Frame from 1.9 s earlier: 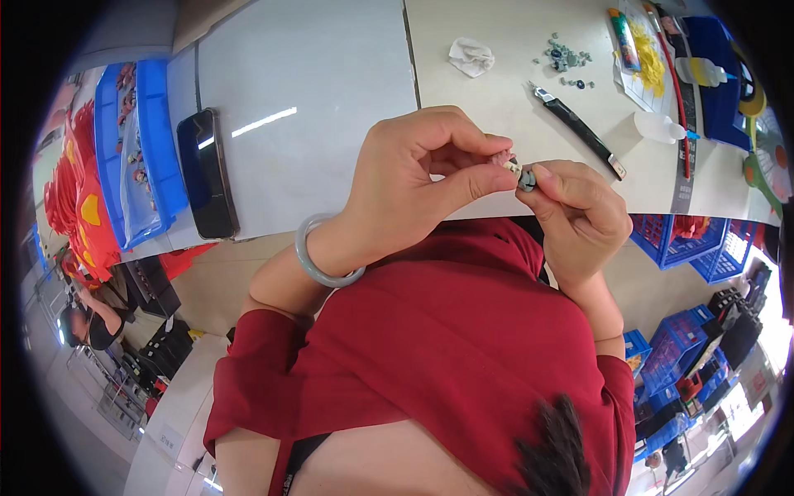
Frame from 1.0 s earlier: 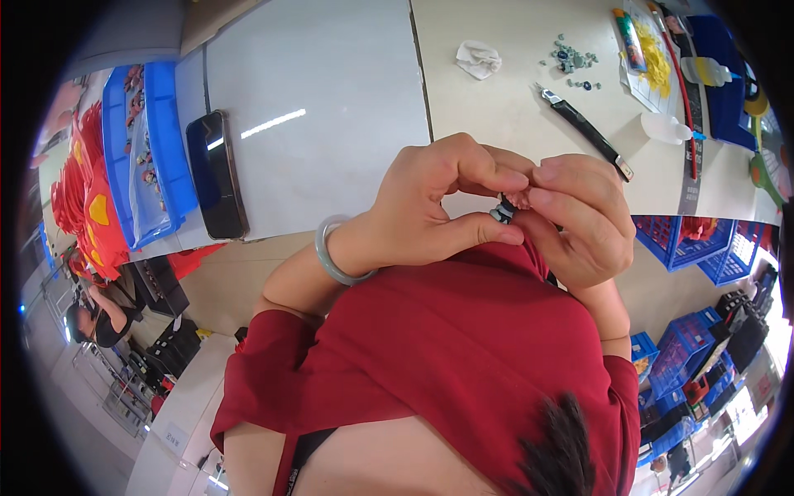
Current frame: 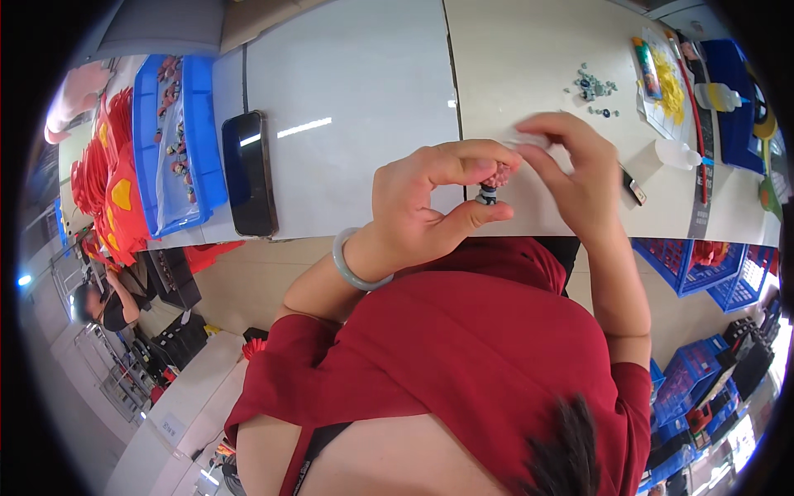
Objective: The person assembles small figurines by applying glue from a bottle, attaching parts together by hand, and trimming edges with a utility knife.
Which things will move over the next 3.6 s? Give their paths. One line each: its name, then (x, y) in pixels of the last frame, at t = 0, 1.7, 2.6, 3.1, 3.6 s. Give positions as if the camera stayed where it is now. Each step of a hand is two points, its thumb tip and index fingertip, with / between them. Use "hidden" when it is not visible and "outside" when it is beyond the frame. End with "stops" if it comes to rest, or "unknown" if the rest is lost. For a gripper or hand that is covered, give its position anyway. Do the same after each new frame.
pink-haired figurine: (493, 184) (509, 160) (526, 201) (526, 190) (526, 188)
black utility knife: (629, 184) (586, 216) (566, 216) (552, 215) (547, 216)
left hand: (497, 208)/(494, 160) (516, 197)/(506, 121) (521, 236)/(536, 167) (523, 230)/(533, 158) (524, 224)/(534, 159)
right hand: (525, 155)/(517, 134) (581, 234)/(572, 167) (545, 225)/(549, 205) (535, 220)/(543, 204) (532, 219)/(540, 202)

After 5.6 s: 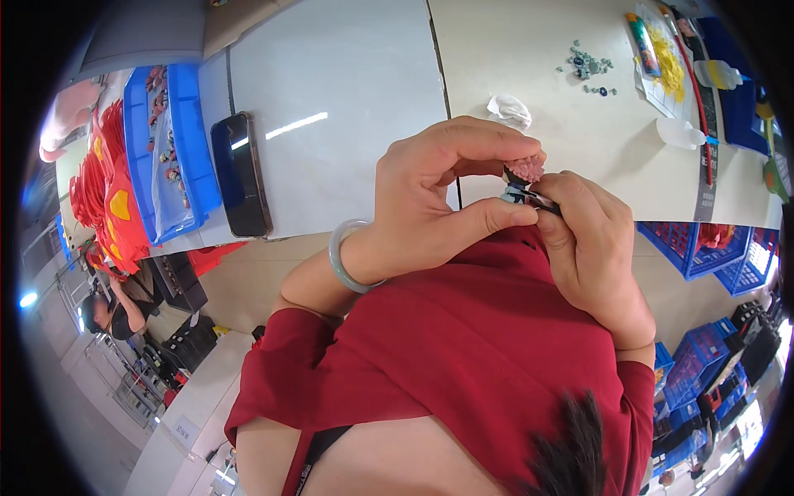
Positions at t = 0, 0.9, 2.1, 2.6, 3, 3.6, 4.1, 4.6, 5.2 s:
pink-haired figurine: (521, 177) (233, 100) hidden hidden hidden hidden hidden hidden hidden
pink-haired figurine: hidden hidden outside (530, 177) (533, 192) (540, 197) (518, 183) (521, 174) (507, 157)
gray figurine legs piece: hidden hidden hidden (562, 204) (553, 222) hidden hidden (549, 125) (547, 129)
black utility knife: (545, 203) (603, 127) (582, 109) stops
left hand: (522, 224)/(527, 146) (259, 112)/(239, 81) outside (522, 192)/(531, 147) (519, 211)/(525, 161) (528, 196)/(540, 206) (521, 195)/(538, 172) (522, 193)/(532, 153) (508, 174)/(516, 142)
right hand: (526, 208)/(536, 193) (579, 139)/(569, 120) (563, 115)/(570, 102) (525, 203)/(555, 174) (529, 217)/(558, 194) (533, 189)/(531, 182) (552, 134)/(550, 129) (553, 129)/(553, 119) (675, 142)/(703, 150)

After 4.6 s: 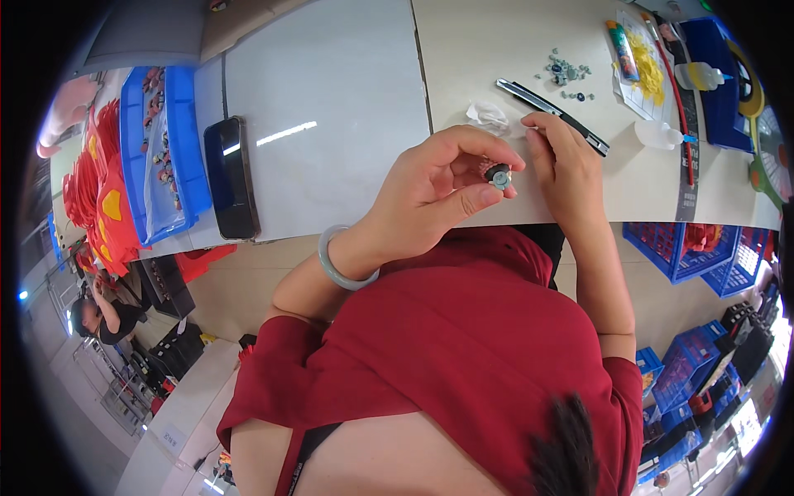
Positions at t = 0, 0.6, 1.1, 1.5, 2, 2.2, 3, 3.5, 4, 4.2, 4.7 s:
pink-haired figurine: (498, 175) (485, 160) (502, 153) (503, 154) (504, 156) (505, 157) (504, 153) (479, 143) (469, 141) (466, 140) (490, 152)
gray figurine legs piece: (525, 129) (523, 133) (523, 133) (523, 133) (523, 133) (523, 133) (523, 133) (523, 133) (522, 134) (528, 138) (540, 146)
white glue bottle with blue needle tip: (658, 135) (658, 135) (608, 175) (602, 185) (600, 184) (600, 185) (599, 189) (650, 153) stops
left hand: (498, 192)/(508, 155) (486, 176)/(494, 146) (497, 168)/(509, 131) (499, 170)/(509, 128) (499, 174)/(511, 131) (500, 174)/(512, 131) (499, 171)/(510, 128) (480, 160)/(487, 125) unknown
right hand: (532, 135)/(532, 125) (653, 143)/(682, 150) (590, 178)/(605, 145) (601, 191)/(603, 161) (604, 194)/(603, 162) (606, 192)/(604, 163) (603, 190)/(606, 168) (634, 152)/(650, 142) (521, 139)/(531, 129) (549, 151)/(545, 136) (544, 160)/(550, 145)

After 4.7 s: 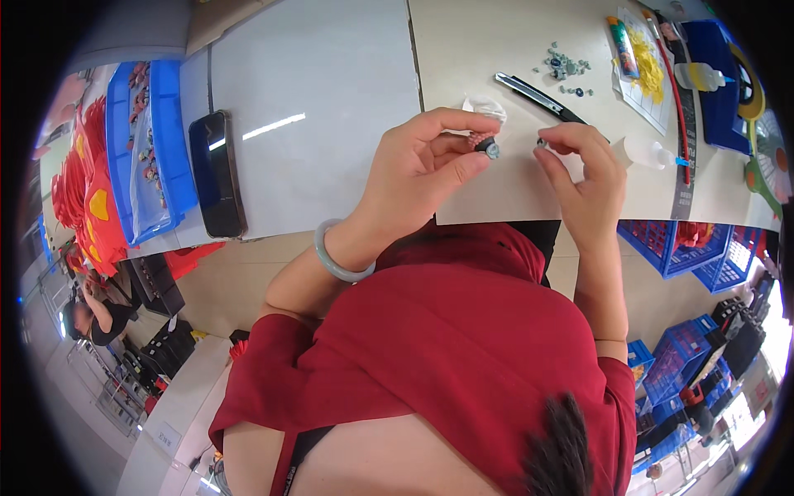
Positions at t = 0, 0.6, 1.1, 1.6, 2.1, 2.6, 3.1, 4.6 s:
pink-haired figurine: (486, 146) (504, 162) (508, 175) (509, 181) (516, 171) (510, 172) (495, 204) (491, 193)
gray figurine legs piece: (541, 143) (517, 172) (521, 180) (512, 189) (527, 193) (508, 192) (482, 220) (487, 211)
black utility knife: (548, 104) (548, 104) (548, 104) (548, 104) (548, 104) (548, 104) (548, 104) (524, 218)
left hand: (478, 158)/(488, 121) (496, 175)/(505, 142) (499, 187)/(512, 155) (502, 167)/(498, 148) (509, 179)/(510, 156) (499, 174)/(519, 138) (491, 240)/(508, 176) (492, 220)/(503, 157)
right hand: (541, 155)/(548, 140) (514, 180)/(531, 167) (517, 186)/(530, 176) (505, 195)/(523, 172) (511, 193)/(531, 183) (505, 190)/(535, 159) (524, 201)/(605, 165) (526, 225)/(516, 187)

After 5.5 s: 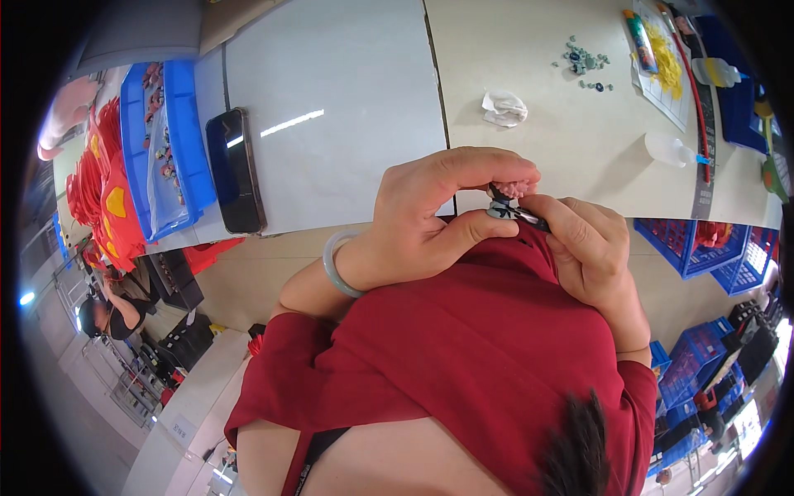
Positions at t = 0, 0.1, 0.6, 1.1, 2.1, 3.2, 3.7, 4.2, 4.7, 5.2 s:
pink-haired figurine: (506, 197) (507, 198) (496, 166) hidden hidden hidden hidden hidden hidden hidden
pink-haired figurine: hidden hidden hidden hidden hidden (536, 176) (535, 172) (533, 178) (545, 209) (531, 187)
gray figurine legs piece: (499, 213) (500, 212) (490, 183) hidden hidden hidden hidden hidden hidden hidden
gray figurine legs piece: hidden hidden hidden hidden hidden (528, 197) (536, 193) (551, 186) (556, 174) (559, 166)
black utility knife: (532, 219) (535, 220) (603, 159) (552, 98) (552, 101) (569, 104) stops
left hand: (505, 224)/(516, 164) (507, 226)/(518, 164) (502, 204)/(503, 129) (222, 109)/(199, 87) unknown
right hand: (540, 229)/(525, 191) (541, 229)/(526, 192) (615, 155)/(594, 124) (568, 116)/(561, 85) (552, 114)/(558, 87) (548, 192)/(583, 156) (521, 208)/(559, 157) (539, 194)/(560, 174) (532, 207)/(539, 188) (561, 165)/(553, 157)

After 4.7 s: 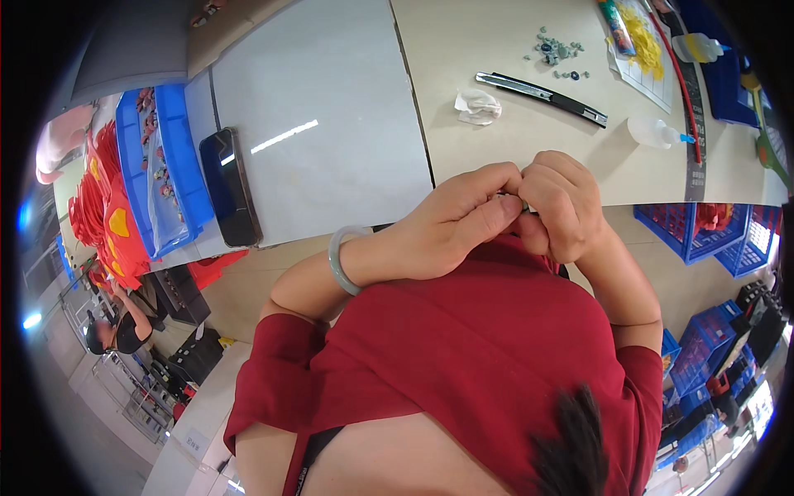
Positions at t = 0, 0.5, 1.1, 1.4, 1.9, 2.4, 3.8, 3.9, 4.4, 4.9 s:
pink-haired figurine: (521, 203) (506, 183) (499, 171) (496, 160) (497, 152) hidden hidden hidden (484, 140) (473, 132)
gray figurine legs piece: (528, 168) (534, 159) (525, 124) (525, 124) (525, 124) (525, 124) (525, 124) (525, 124) (525, 124) hidden
white glue bottle with blue needle tip: (653, 131) (653, 131) (653, 131) (656, 132) (597, 164) (598, 168) (594, 175) (594, 176) (661, 144) (660, 143)
left hand: (512, 203)/(520, 223) (499, 181)/(519, 195) (498, 189)/(507, 151) (493, 177)/(502, 142) (495, 167)/(499, 130) unknown
right hand: (509, 203)/(513, 183) (538, 158)/(528, 151) (582, 140)/(607, 133) (642, 124)/(661, 114) (597, 165)/(597, 134) (613, 175)/(600, 147) (611, 181)/(596, 156) (612, 181)/(596, 156) (644, 139)/(662, 129) (545, 135)/(531, 117)

